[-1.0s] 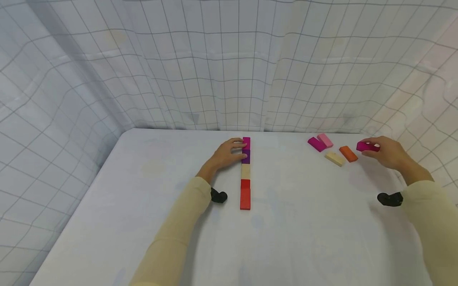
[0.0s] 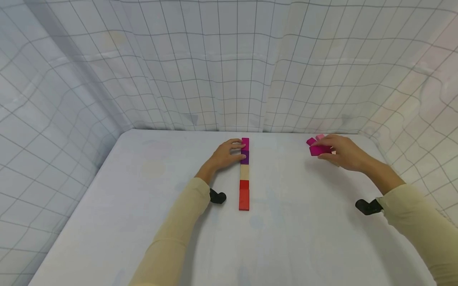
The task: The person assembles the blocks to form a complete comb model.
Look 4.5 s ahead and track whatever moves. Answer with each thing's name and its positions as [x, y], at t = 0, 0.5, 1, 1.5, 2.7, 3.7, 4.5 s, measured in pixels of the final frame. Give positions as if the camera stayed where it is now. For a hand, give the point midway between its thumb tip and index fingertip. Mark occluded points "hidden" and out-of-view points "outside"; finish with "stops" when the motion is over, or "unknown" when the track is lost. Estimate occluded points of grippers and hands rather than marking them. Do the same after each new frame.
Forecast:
magenta rectangular block: [321, 150] [297, 163] [279, 182] [261, 203] [246, 225] [244, 222] [244, 221]
right hand: [309, 153] [285, 166] [268, 186] [252, 206] [244, 228] [238, 226] [238, 225]

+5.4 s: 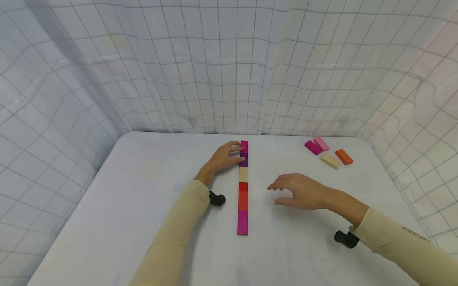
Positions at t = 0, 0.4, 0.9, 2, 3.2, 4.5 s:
orange rectangular block: [344, 156] [344, 156] [344, 156] [344, 156] [342, 149] [292, 139]
right hand: [264, 197] [277, 176] [311, 148] [340, 159] [339, 150] [289, 141]

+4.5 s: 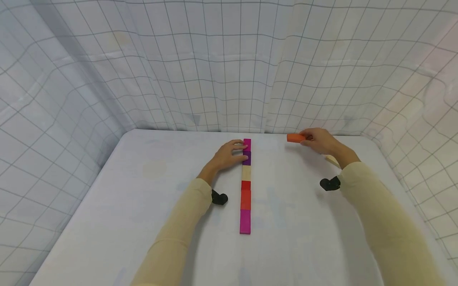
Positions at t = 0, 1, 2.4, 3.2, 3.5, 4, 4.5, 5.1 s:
orange rectangular block: [296, 138] [264, 141] [259, 142] stops
right hand: [293, 139] [261, 142] [258, 142] [284, 130] [301, 130] [321, 140] [330, 153] [329, 161]

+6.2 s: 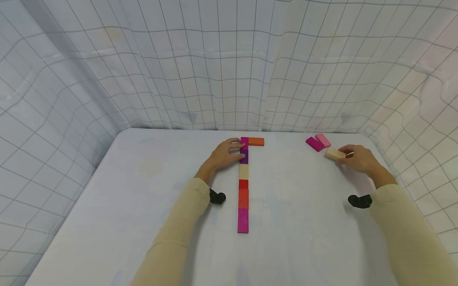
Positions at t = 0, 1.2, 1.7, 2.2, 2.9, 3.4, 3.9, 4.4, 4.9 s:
cream rectangular block: [335, 155] [315, 142] [302, 139] [288, 140] [269, 146] [260, 151] stops
right hand: [329, 156] [309, 143] [296, 142] [283, 142] [263, 147] [255, 151] stops

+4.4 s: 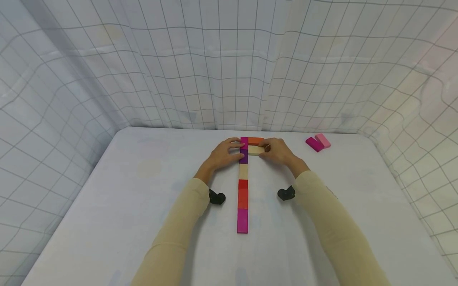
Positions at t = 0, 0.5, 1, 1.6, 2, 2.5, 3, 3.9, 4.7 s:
light pink rectangular block: [323, 141] [323, 141] [323, 141] [323, 141] [323, 141] [323, 141] [323, 141] [327, 141] [306, 142]
right hand: [252, 151] [252, 151] [274, 143] [311, 138] [319, 140] [318, 143] [319, 144] [325, 143] [304, 145]

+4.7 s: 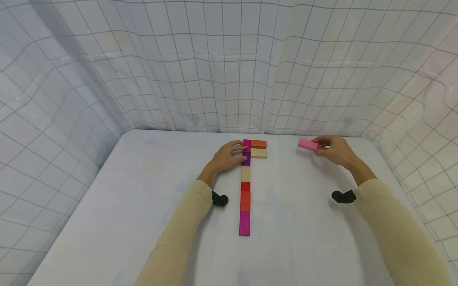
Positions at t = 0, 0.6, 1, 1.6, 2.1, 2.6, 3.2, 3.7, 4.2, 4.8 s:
light pink rectangular block: [308, 145] [291, 154] [277, 162] [263, 168] [261, 167] stops
right hand: [307, 148] [289, 156] [276, 162] [262, 168] [259, 168] [257, 168] [261, 165] [280, 155] [300, 147] [314, 150]

